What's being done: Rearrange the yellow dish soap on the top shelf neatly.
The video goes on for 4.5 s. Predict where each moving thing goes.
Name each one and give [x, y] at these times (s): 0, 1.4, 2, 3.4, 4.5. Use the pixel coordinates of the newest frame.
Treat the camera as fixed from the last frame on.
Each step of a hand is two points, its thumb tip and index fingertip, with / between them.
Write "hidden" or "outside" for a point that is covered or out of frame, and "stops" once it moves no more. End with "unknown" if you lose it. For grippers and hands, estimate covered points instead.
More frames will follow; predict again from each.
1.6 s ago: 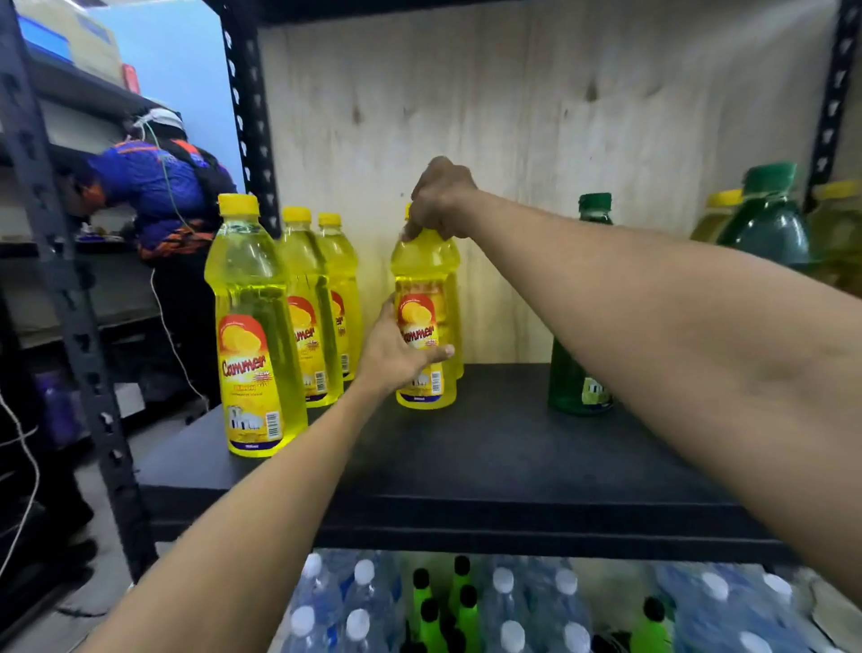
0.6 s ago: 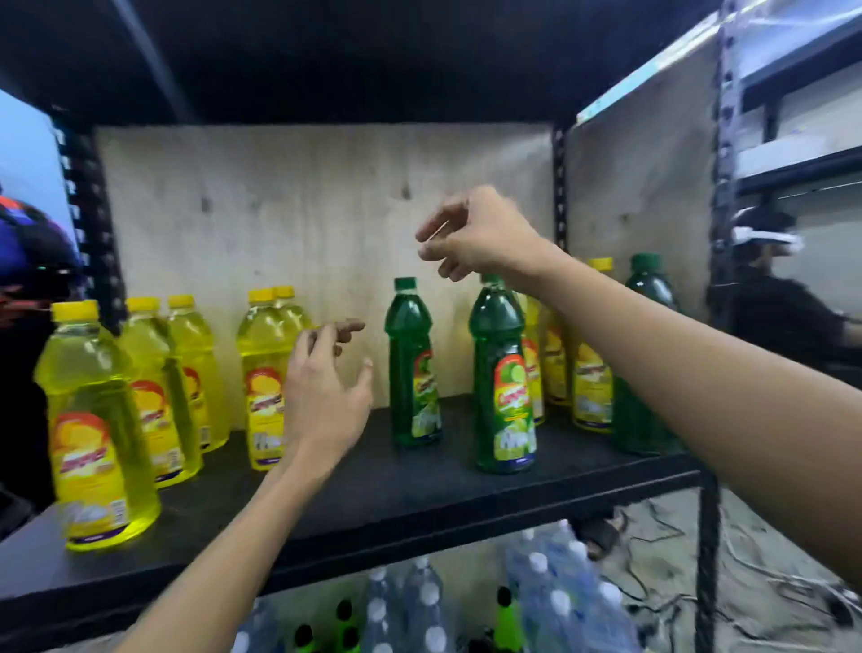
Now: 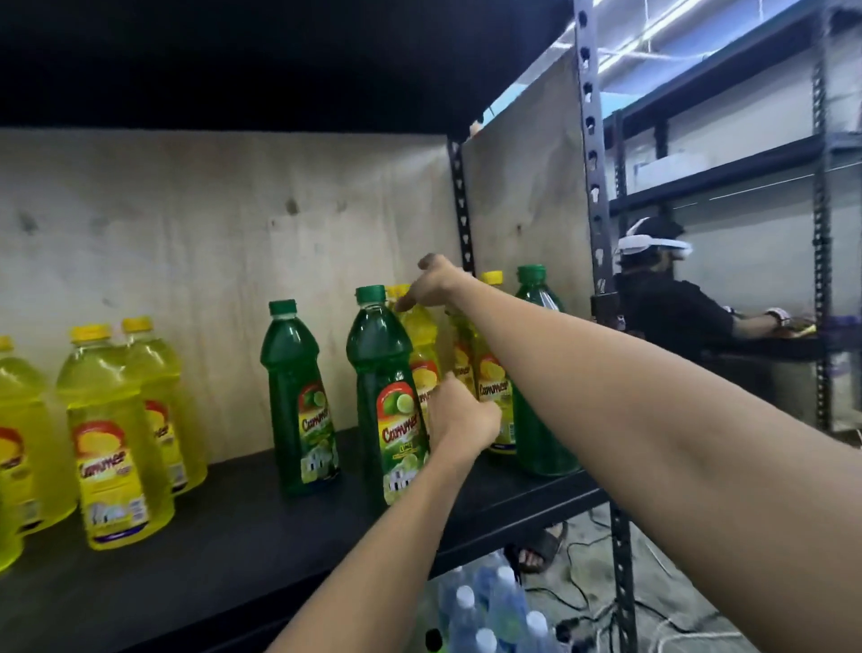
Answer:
yellow dish soap bottle: [420, 361] [261, 358] [57, 474] [48, 481] [48, 481]
green dish soap bottle: [299, 397] [299, 397] [299, 397] [280, 388] [282, 381]
left hand: [482, 406]/[453, 372] [319, 465]/[198, 398] [107, 558]/outside [306, 440]/[272, 398] [400, 480]/[366, 426]
right hand: [387, 302]/[420, 274] [191, 274]/[247, 266] outside/[54, 366] [232, 353]/[282, 316] [348, 340]/[396, 294]

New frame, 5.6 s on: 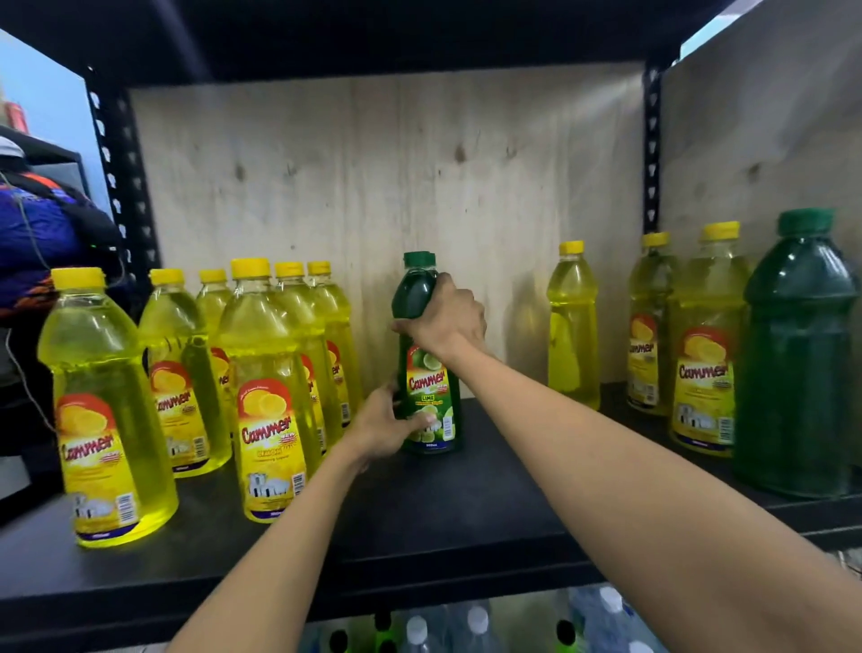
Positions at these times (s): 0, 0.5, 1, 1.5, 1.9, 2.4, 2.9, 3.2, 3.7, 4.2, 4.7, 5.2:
green dish soap bottle: [797, 361] [797, 361] [807, 364] [755, 369] [665, 358] [429, 380] [420, 379] stops
yellow dish soap bottle: [574, 327] [574, 327] [574, 327] [574, 327] [574, 327] [574, 327] [574, 327] [574, 327] [579, 331] [560, 331] [544, 329] [538, 325]
left hand: [436, 417]/[414, 382] [432, 427]/[404, 365] [697, 414]/[723, 387] [821, 458]/[722, 357] [764, 407]/[630, 362] [489, 401]/[385, 383] [478, 419]/[371, 390] [487, 436]/[413, 345] [583, 393]/[573, 385] [567, 390]/[540, 363] [580, 382]/[524, 368] [563, 384]/[509, 363]
right hand: [389, 320]/[440, 287] [457, 320]/[488, 286] [738, 285]/[809, 225] [802, 338]/[748, 256] [637, 326]/[645, 256] [401, 330]/[411, 288] [397, 331]/[409, 285] [482, 329]/[492, 286] [546, 298]/[592, 275] [546, 304]/[573, 270] [531, 319]/[551, 285] [537, 319]/[542, 283]

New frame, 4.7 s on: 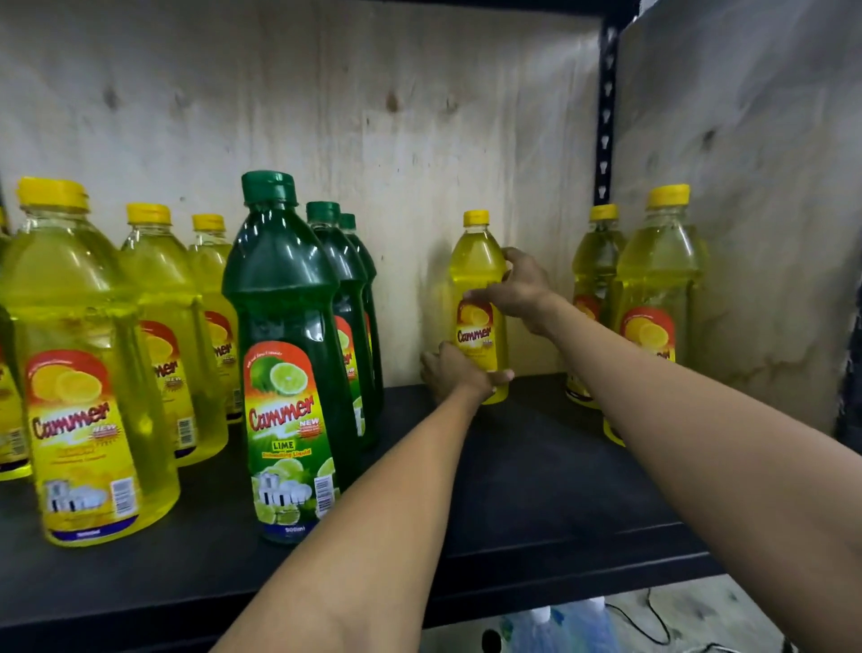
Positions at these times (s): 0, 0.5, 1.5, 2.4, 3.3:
yellow dish soap bottle: [653, 312] [653, 312] [614, 323] [487, 315] [487, 315]
yellow dish soap bottle: [594, 299] [594, 299] hidden [597, 316] [597, 332]
left hand: [514, 369]/[456, 353] [497, 371]/[441, 347] [642, 418]/[570, 365] [503, 375]/[470, 299] [637, 410]/[547, 357]
right hand: [462, 296]/[489, 259] [470, 297]/[479, 258] [584, 294]/[625, 253] [563, 259]/[589, 228] [591, 303]/[603, 288]

